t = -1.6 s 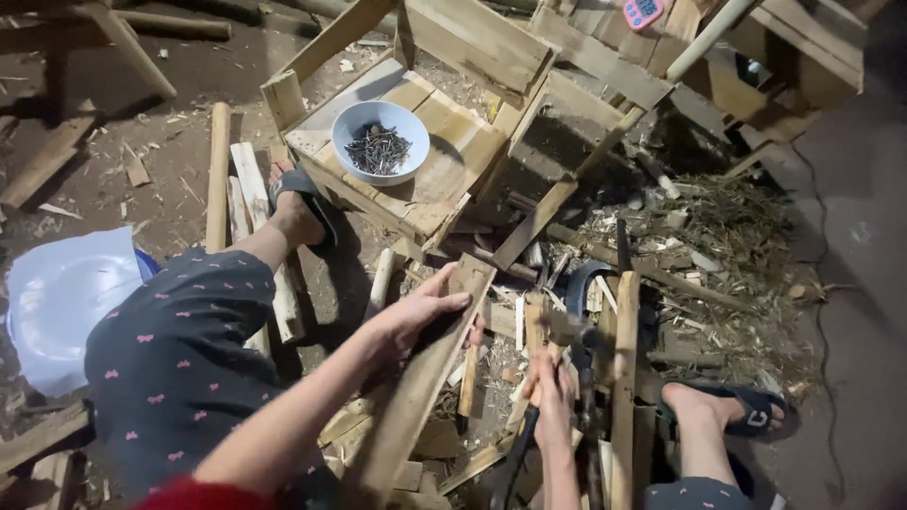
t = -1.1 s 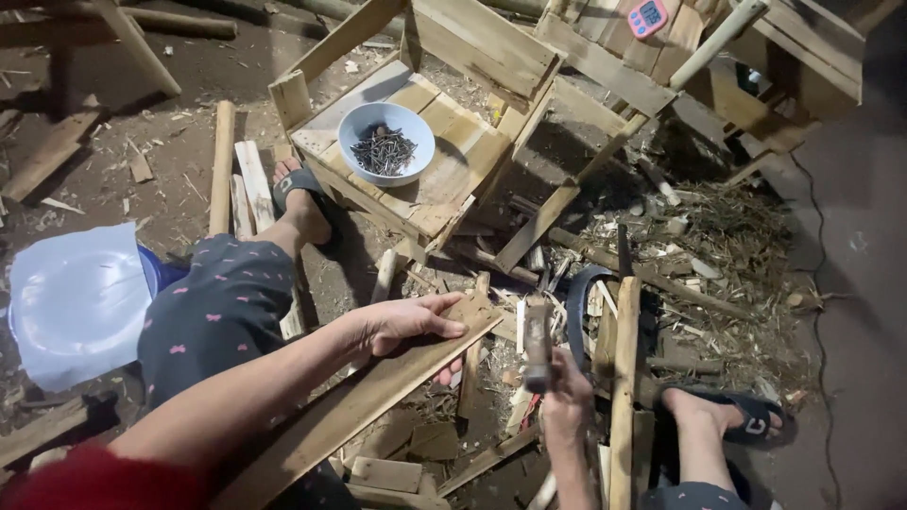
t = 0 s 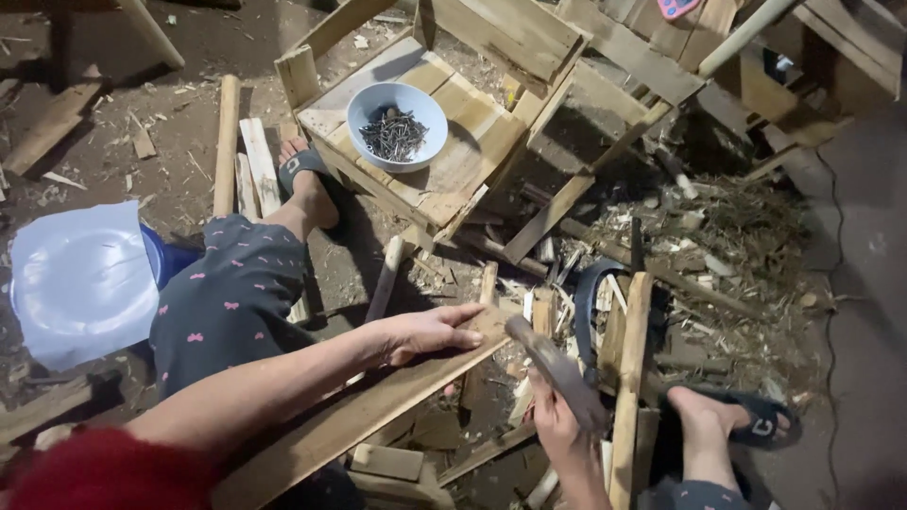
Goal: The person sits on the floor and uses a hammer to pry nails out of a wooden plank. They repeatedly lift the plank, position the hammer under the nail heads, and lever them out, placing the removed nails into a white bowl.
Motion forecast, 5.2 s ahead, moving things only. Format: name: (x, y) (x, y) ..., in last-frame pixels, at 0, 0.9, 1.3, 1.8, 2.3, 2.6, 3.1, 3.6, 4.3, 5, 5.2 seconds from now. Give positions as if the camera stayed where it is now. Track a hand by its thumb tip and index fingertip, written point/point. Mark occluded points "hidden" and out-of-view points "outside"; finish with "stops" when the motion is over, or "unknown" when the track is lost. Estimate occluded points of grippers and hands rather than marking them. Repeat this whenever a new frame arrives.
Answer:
flat wooden plank: (366, 408) (373, 432) (381, 435) (406, 392) (415, 297) (385, 265) (377, 210) (374, 259) (426, 324) stops
claw hammer with orange and black handle: (558, 418) (550, 431) (548, 433) (539, 417) (532, 419) (498, 417) (526, 440) (522, 416) (523, 408) (512, 402) (515, 407)
left hand: (478, 348)/(494, 312) (478, 360)/(501, 314) (478, 363)/(504, 321) (485, 374)/(513, 341) (475, 397)/(457, 348) (417, 272)/(432, 261) (419, 240)/(418, 234) (423, 290)/(415, 274) (451, 339)/(451, 336) (450, 344)/(454, 355) (448, 346)/(454, 356)
right hand: (531, 375)/(540, 359) (524, 391)/(532, 367) (526, 400)/(533, 380) (527, 366)/(527, 368) (545, 360)/(538, 364) (515, 366)/(491, 367) (506, 393)/(509, 370) (503, 378)/(503, 376) (510, 389)/(507, 406) (497, 383)/(499, 384) (502, 386)/(499, 377)

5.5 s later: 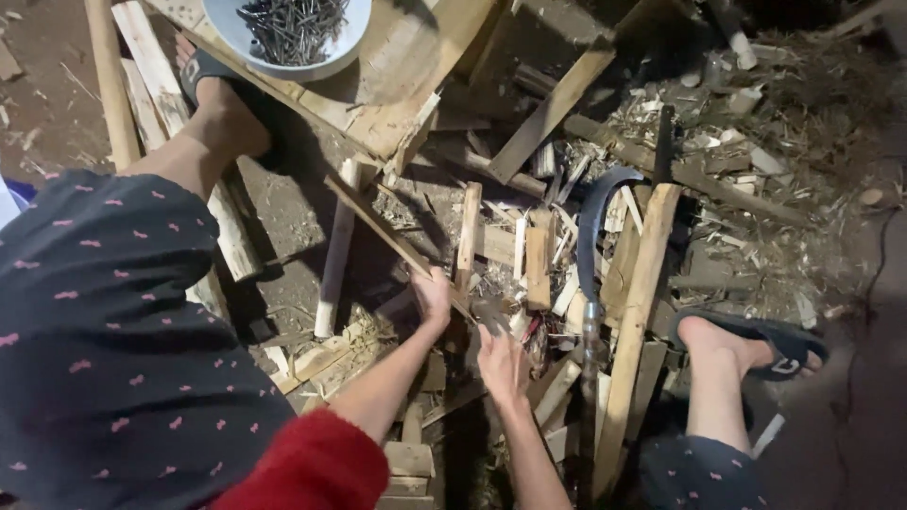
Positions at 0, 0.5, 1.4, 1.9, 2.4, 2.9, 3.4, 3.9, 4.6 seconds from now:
flat wooden plank: (402, 248) (406, 251) (394, 262) (403, 261) (420, 291) (462, 300) (452, 293) (453, 292) (462, 292)
claw hammer with orange and black handle: (497, 351) (505, 356) (517, 437) stops
left hand: (435, 270)/(427, 261) (439, 268)/(419, 256) (420, 267)/(431, 255) (440, 271)/(446, 272) (430, 263)/(455, 277) (456, 273)/(495, 285) (449, 271)/(478, 260) (447, 270)/(473, 258) (469, 281)/(504, 270)
right hand: (484, 327)/(481, 341) (491, 334)/(492, 339) (495, 326)/(509, 299) (495, 336)/(494, 327) (511, 357)/(496, 341) (529, 365)/(533, 351) (515, 363)/(516, 362) (514, 369)/(516, 363) (539, 365)/(573, 312)

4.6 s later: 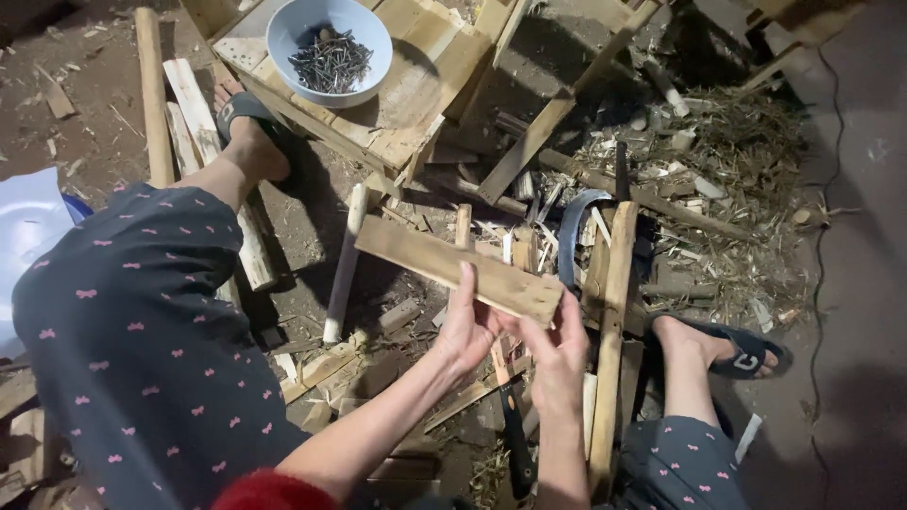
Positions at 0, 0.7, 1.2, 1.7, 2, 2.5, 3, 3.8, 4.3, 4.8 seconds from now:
flat wooden plank: (458, 269) (480, 361) (477, 368) (471, 373) (485, 361) (489, 367) (493, 373) (483, 376) (468, 368) (454, 361)
claw hammer with orange and black handle: (506, 397) (506, 397) (506, 397) (506, 397) (506, 397) hidden hidden hidden hidden (497, 358)
left hand: (463, 261)/(491, 260) (532, 308)/(555, 282) (531, 311)/(520, 320) (525, 304)/(530, 311) (515, 289)/(516, 302) (490, 268)/(484, 228) (469, 276)/(479, 239) (468, 279)/(468, 265) (467, 257)/(496, 269) (459, 267)/(459, 235)
right hand: (520, 313)/(545, 278) (565, 304)/(574, 280) (553, 319)/(558, 301) (552, 312)/(554, 297) (502, 334)/(528, 286) (485, 331)/(489, 303) (478, 339)/(490, 299) (474, 338)/(465, 322) (488, 324)/(456, 312) (498, 363)/(500, 343)

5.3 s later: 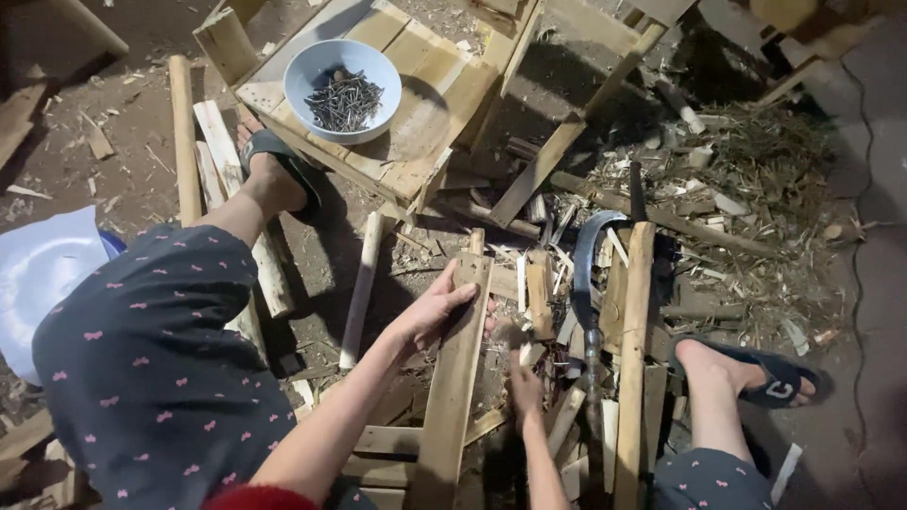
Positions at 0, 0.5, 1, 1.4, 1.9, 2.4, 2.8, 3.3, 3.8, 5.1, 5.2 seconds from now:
flat wooden plank: (453, 382) (426, 347) (412, 356) (414, 356) (442, 371) (451, 381) (455, 375) (461, 380) (465, 374) (483, 357) (481, 361)
claw hammer with orange and black handle: (522, 385) (516, 355) (502, 399) (519, 386) (508, 359) (499, 362) (505, 359) (511, 359) (521, 355) (514, 386) (516, 404)
left hand: (472, 288)/(474, 258) (473, 295)/(479, 249) (470, 297)/(474, 253) (462, 297)/(473, 263) (466, 332)/(468, 312) (467, 331)/(475, 315) (472, 331)/(487, 295) (483, 331)/(493, 301) (489, 330)/(492, 309) (508, 338)/(526, 287) (515, 337)/(533, 287)
right hand: (510, 361)/(503, 373) (516, 337)/(519, 302) (514, 360)/(493, 326) (513, 353)/(506, 332) (497, 350)/(506, 345) (494, 359)/(495, 354) (498, 360)/(501, 357) (497, 359)/(504, 351) (509, 349)/(509, 341) (511, 370)/(517, 364) (535, 353)/(537, 345)

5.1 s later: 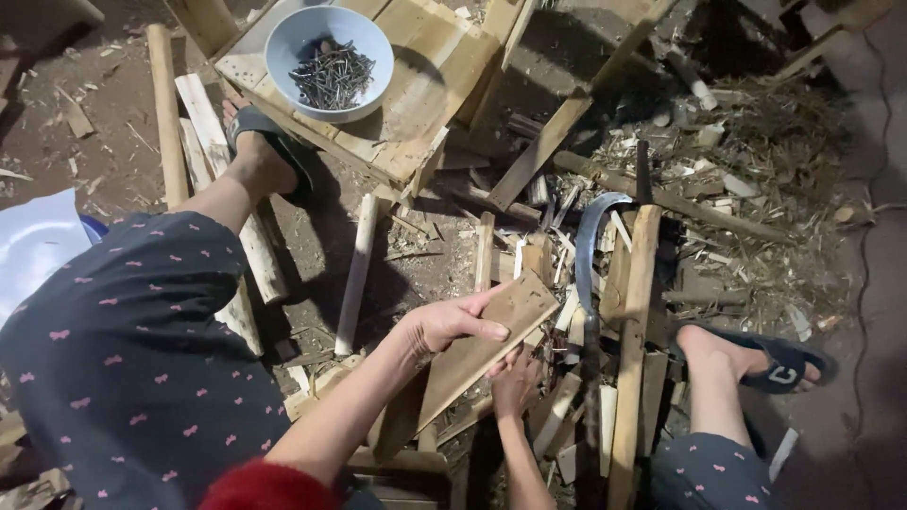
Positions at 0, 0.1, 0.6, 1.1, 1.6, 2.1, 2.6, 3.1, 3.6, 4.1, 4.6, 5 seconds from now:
flat wooden plank: (475, 354) (473, 360) (475, 365) (491, 357) (450, 335) (456, 289) (380, 242) (453, 288) (527, 259) (401, 121) (339, 127) (232, 85)
claw hammer with orange and black handle: (507, 385) (509, 408) (509, 408) (509, 408) (509, 408) (509, 408) (515, 384) (519, 370) (519, 373) (522, 326) (495, 345) (470, 409)
left hand: (501, 336)/(521, 279) (509, 335)/(529, 281) (524, 329)/(544, 277) (524, 331)/(547, 286) (495, 334)/(520, 296) (530, 377)/(515, 360) (459, 295)/(487, 305) (431, 299)/(500, 283) (514, 211)/(566, 259) (373, 97)/(450, 127) (343, 122)/(378, 133) (283, 122)/(312, 107)
right hand: (504, 361)/(511, 355) (529, 345)/(532, 337) (548, 305)/(554, 292) (541, 303)/(546, 305) (521, 309)/(544, 282) (554, 315)/(569, 295) (502, 340)/(503, 334) (506, 362)/(520, 348) (557, 348)/(568, 336) (763, 316)/(733, 287) (499, 321)/(470, 330) (458, 371)/(451, 359)

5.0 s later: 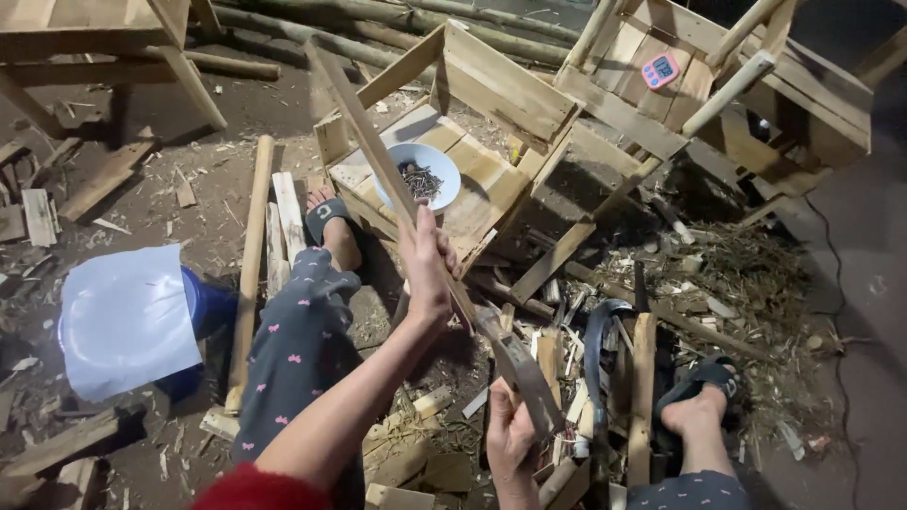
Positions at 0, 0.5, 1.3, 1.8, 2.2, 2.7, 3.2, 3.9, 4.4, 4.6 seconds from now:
flat wooden plank: (397, 191) (394, 208) (396, 190) (413, 245) (426, 266) (433, 252) (435, 263) (487, 226) (383, 203) (386, 214)
claw hammer with orange and black handle: (516, 404) (525, 398) (515, 405) (523, 416) (550, 382) (526, 387) (539, 396) (509, 380) (476, 402) (519, 382)
left hand: (424, 211)/(430, 207) (419, 223)/(424, 207) (454, 254)/(438, 207) (410, 240)/(439, 226) (425, 249)/(452, 257) (440, 251)/(467, 252) (428, 241)/(466, 254) (480, 278)/(480, 279) (381, 211)/(415, 225) (382, 221)/(425, 204)
right hand: (502, 387)/(494, 383) (510, 393)/(502, 394) (499, 396)/(496, 397) (529, 392)/(519, 382) (542, 376)/(537, 371) (508, 388)/(520, 396) (539, 385)/(530, 393) (492, 378)/(499, 391) (466, 407)/(461, 413) (506, 383)/(503, 389)

